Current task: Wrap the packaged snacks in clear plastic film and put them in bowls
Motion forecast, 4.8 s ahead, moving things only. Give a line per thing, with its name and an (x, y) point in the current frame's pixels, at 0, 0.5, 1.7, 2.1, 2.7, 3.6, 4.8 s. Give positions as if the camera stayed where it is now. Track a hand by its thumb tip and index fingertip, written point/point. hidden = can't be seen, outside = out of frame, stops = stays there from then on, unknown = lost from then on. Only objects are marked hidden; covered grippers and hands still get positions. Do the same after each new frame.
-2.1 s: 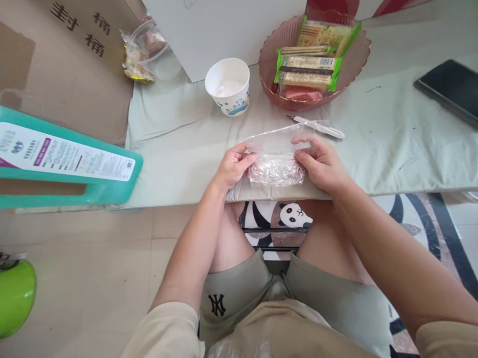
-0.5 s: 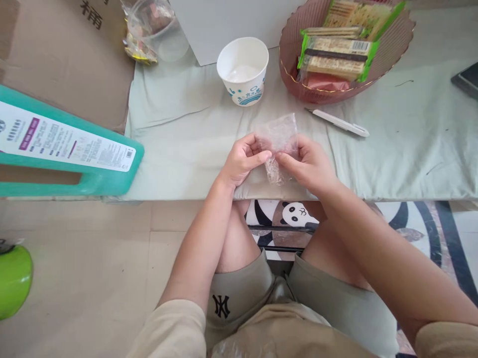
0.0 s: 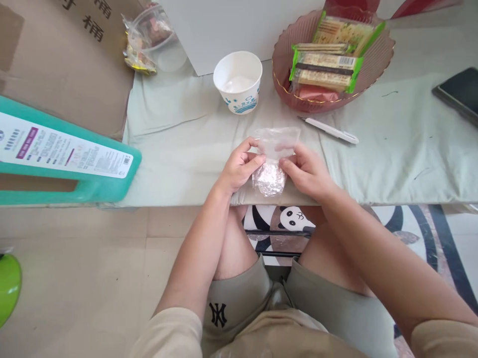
clear plastic film: (272, 164) (271, 170) hidden (239, 81) stops
bunch of yellow snack bars: (137, 56) (137, 56) (137, 56) (137, 56) (137, 56) (150, 99) (270, 140)
clear plastic film: (136, 51) (136, 51) (136, 51) (136, 51) (136, 51) (148, 97) (271, 141)
left hand: (269, 157)/(263, 154) (260, 155)/(263, 164) (247, 91)/(254, 78) (268, 108)/(245, 127) (176, 118)/(173, 132) (129, 131)/(130, 144) (277, 128)/(274, 122)
right hand: (279, 162)/(275, 157) (288, 167)/(280, 173) (290, 159)/(287, 151) (284, 163)/(280, 163) (152, 95)/(144, 90) (164, 123)/(160, 123) (282, 157)/(282, 157)

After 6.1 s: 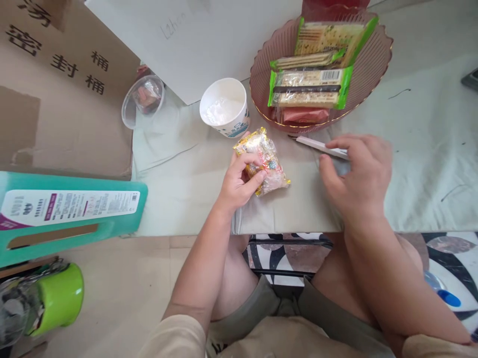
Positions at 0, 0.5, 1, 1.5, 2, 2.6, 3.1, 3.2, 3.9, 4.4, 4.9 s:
bunch of yellow snack bars: (262, 162) (247, 155) (262, 156) (244, 155) (248, 156) (277, 172) (273, 172) (272, 175) (276, 179) stops
clear plastic film: (264, 162) (248, 156) (263, 156) (246, 155) (250, 157) (272, 169) (271, 173) (272, 175) (276, 180) (276, 175) (283, 172)
white utility knife: (323, 147) (317, 165) (283, 173) (281, 183) (331, 164) (360, 145) stops
left hand: (270, 173)/(257, 168) (250, 164)/(239, 161) (267, 173)/(265, 173) (249, 164)/(237, 160) (248, 163)/(234, 155) (265, 166)/(238, 144) (254, 159)/(229, 145) (247, 158)/(224, 144) (249, 182)/(246, 173) (222, 159)/(221, 166) (226, 146)/(219, 162)
right hand: (321, 157)/(316, 150) (315, 175)/(304, 165) (280, 177)/(278, 190) (274, 186)/(279, 202) (326, 169)/(327, 179) (358, 146)/(362, 132) (297, 199)/(289, 192) (305, 189)/(300, 191) (304, 199)/(298, 182) (328, 161)/(325, 158) (362, 135)/(352, 138)

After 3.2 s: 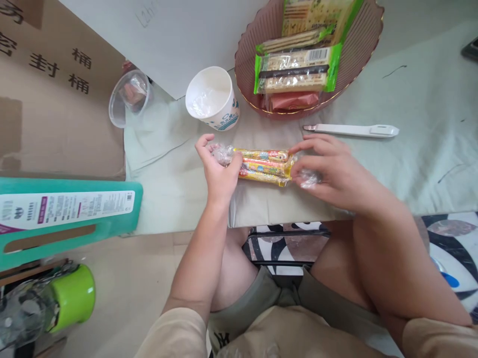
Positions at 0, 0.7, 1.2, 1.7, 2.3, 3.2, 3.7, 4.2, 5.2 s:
bunch of yellow snack bars: (262, 166) (265, 169) (266, 168) (266, 172) (269, 166) (266, 171) (264, 172) (272, 161) (417, 40)
clear plastic film: (262, 166) (265, 170) (265, 167) (271, 163) (266, 142) (272, 172) (266, 177) (244, 158) (268, 156)
left hand: (238, 151)/(213, 138) (241, 175)/(237, 166) (210, 153)/(211, 160) (212, 139)/(208, 157) (251, 171)/(249, 158) (239, 200)/(227, 212) (238, 175)/(231, 186) (222, 150)/(229, 173) (204, 148)/(212, 173)
right hand: (297, 179)/(292, 181) (295, 189)/(289, 173) (318, 148)/(315, 145) (351, 119)/(343, 123) (293, 170)/(283, 154) (275, 183)/(262, 170) (275, 183)/(257, 157) (272, 177)/(268, 152) (330, 99)/(368, 48)

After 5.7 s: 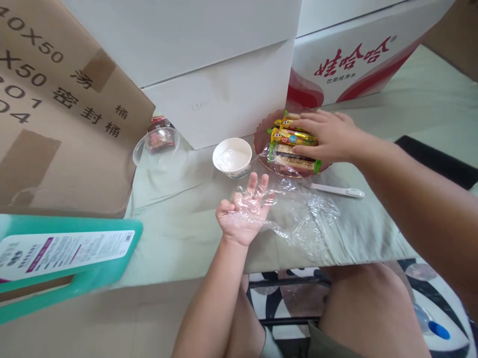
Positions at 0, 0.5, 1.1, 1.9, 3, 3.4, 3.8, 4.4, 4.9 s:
bunch of yellow snack bars: (294, 131) (304, 133) stops
clear plastic film: (288, 211) (283, 209) (267, 216) (277, 210) (286, 212) (286, 215) (284, 215) (281, 208) (289, 227)
left hand: (237, 196)/(244, 214) (227, 202)/(232, 223) (213, 206)/(213, 210) (247, 230)/(241, 214) (244, 205)/(229, 212) (249, 215)/(231, 213) (250, 217)/(230, 214) (240, 201)/(231, 209) (245, 220)/(232, 207)
right hand: (289, 148)/(285, 127) (319, 200)/(323, 173) (292, 265)/(285, 241) (309, 241)/(315, 248) (330, 205)/(323, 203) (329, 196)/(325, 203) (322, 200)/(316, 201) (321, 216)/(327, 179) (324, 230)/(328, 189)

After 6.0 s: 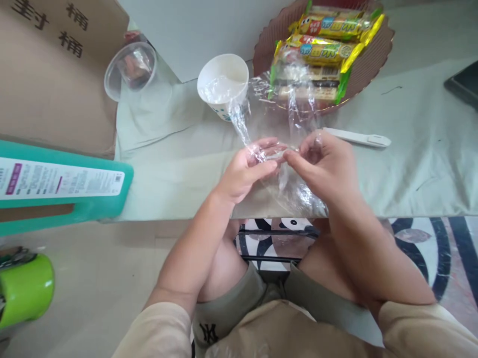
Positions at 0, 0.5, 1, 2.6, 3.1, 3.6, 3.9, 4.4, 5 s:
clear plastic film: (280, 139) (281, 163) (276, 180) (286, 171) (290, 180) (212, 74) (213, 81) (215, 89) (215, 89)
left hand: (280, 156)/(278, 147) (256, 161)/(254, 160) (260, 161)/(258, 163) (273, 158)/(286, 152) (281, 155)/(279, 166) (217, 89)/(218, 77) (224, 94)/(233, 94) (283, 169)/(286, 173) (287, 161)/(292, 165)
right hand: (287, 151)/(306, 159) (293, 162)/(281, 152) (303, 152)/(295, 147) (286, 175)/(288, 179) (308, 169)/(299, 177) (327, 150)/(332, 126) (376, 134)/(378, 121) (452, 112)/outside (454, 111)/outside

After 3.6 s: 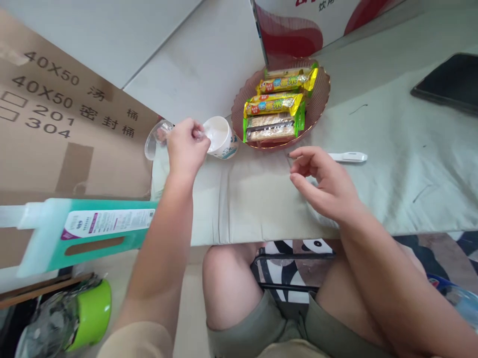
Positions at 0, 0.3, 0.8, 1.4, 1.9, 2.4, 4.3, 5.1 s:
film-wrapped red snack packets: (162, 132) (162, 132) (162, 132) (162, 132) (162, 132) (162, 132) (181, 146) (243, 161)
left hand: (207, 144)/(205, 137) (214, 144)/(220, 142) (264, 196)/(268, 199) (268, 188)/(273, 191) (267, 183)/(271, 187) (194, 174)/(193, 174) (192, 169)/(192, 172) (230, 166)/(241, 151)
right hand: (291, 178)/(288, 160) (327, 160)/(325, 150) (434, 114)/outside (443, 110)/outside unknown

